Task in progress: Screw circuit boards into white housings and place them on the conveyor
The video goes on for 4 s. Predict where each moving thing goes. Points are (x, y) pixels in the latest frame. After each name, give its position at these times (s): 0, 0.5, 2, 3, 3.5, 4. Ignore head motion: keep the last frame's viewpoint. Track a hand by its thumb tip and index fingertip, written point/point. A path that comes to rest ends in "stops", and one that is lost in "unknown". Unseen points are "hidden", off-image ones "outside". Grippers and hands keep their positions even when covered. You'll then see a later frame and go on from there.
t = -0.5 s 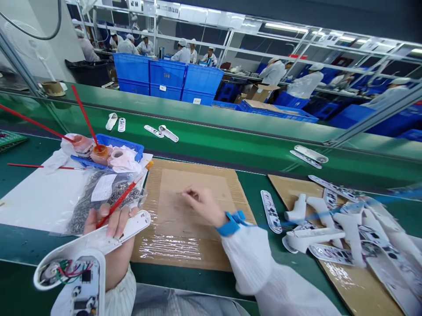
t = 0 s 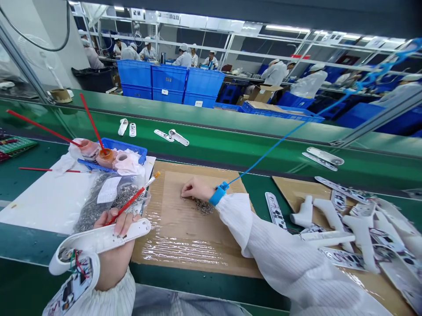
red-handled brush: (129, 204) (134, 202) (158, 197) (153, 179) (151, 172) (158, 171)
white housing with wired circuit board: (89, 255) (92, 252) (119, 243) (183, 201) (269, 130) (263, 140)
white housing with wired circuit board: (173, 137) (173, 137) (173, 137) (173, 137) (173, 137) (244, 129)
left hand: (108, 211)/(113, 216) (114, 212)/(116, 215) (136, 203)/(138, 208) unknown
right hand: (180, 195)/(182, 196) (177, 203)/(180, 204) (168, 239)/(167, 245) (239, 212)/(220, 214) (268, 138)/(263, 140) (242, 143)/(241, 144)

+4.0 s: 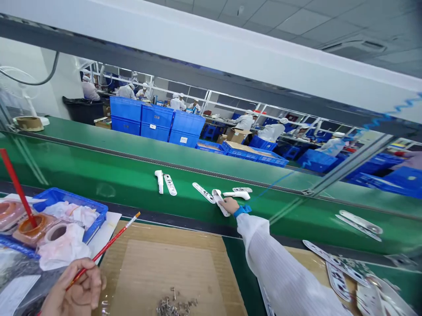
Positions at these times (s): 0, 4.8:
white housing with wired circuit board: (215, 199) (125, 270)
right hand: (219, 194)/(219, 194) outside

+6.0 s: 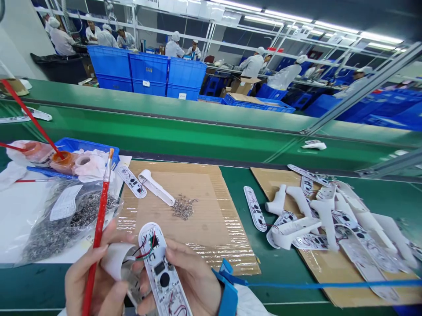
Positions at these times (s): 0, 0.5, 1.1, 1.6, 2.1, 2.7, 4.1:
red-handled brush: (99, 230) (85, 245) (65, 267) (62, 272) (61, 271) (56, 273) (78, 236)
white housing with wired circuit board: (145, 268) (123, 288) (128, 273) (126, 270) (125, 273) (123, 269) (184, 140)
left hand: (123, 267)/(101, 247) (107, 248)/(94, 237) (96, 221)/(88, 214) (97, 213)/(89, 210) (95, 215)/(87, 211) (90, 221)/(80, 217) (95, 228)/(91, 222)
right hand: (163, 251)/(141, 251) (181, 197)/(177, 198) (159, 274)/(137, 291) outside outside outside/(144, 311) (154, 178)/(156, 178)

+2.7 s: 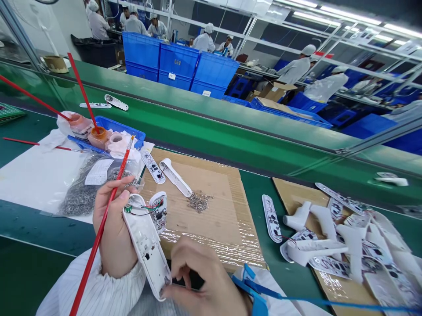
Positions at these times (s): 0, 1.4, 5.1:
red-handled brush: (102, 226) (114, 202) (145, 210)
white housing with wired circuit board: (148, 241) (351, 161) (351, 161)
white housing with wired circuit board: (168, 176) (170, 175) (177, 237)
left hand: (129, 191)/(122, 185) (127, 199)/(125, 193) (136, 203)/(148, 195)
right hand: (160, 293)/(167, 279) (175, 168)/(177, 168) (200, 218)/(170, 210)

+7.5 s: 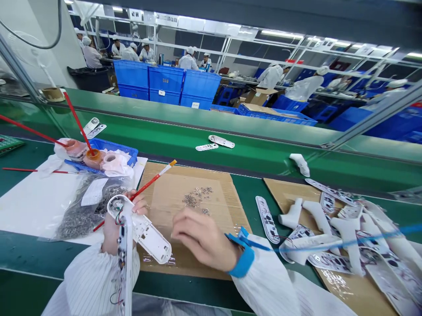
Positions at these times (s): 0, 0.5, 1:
red-handled brush: (135, 195) (149, 198) (149, 199)
white housing with wired circuit board: (135, 235) (149, 241) (158, 233)
left hand: (134, 194)/(128, 195) (144, 197)/(145, 196) (145, 197)/(148, 195)
right hand: (175, 229)/(170, 236) (183, 260)/(180, 267) (184, 246)/(183, 242)

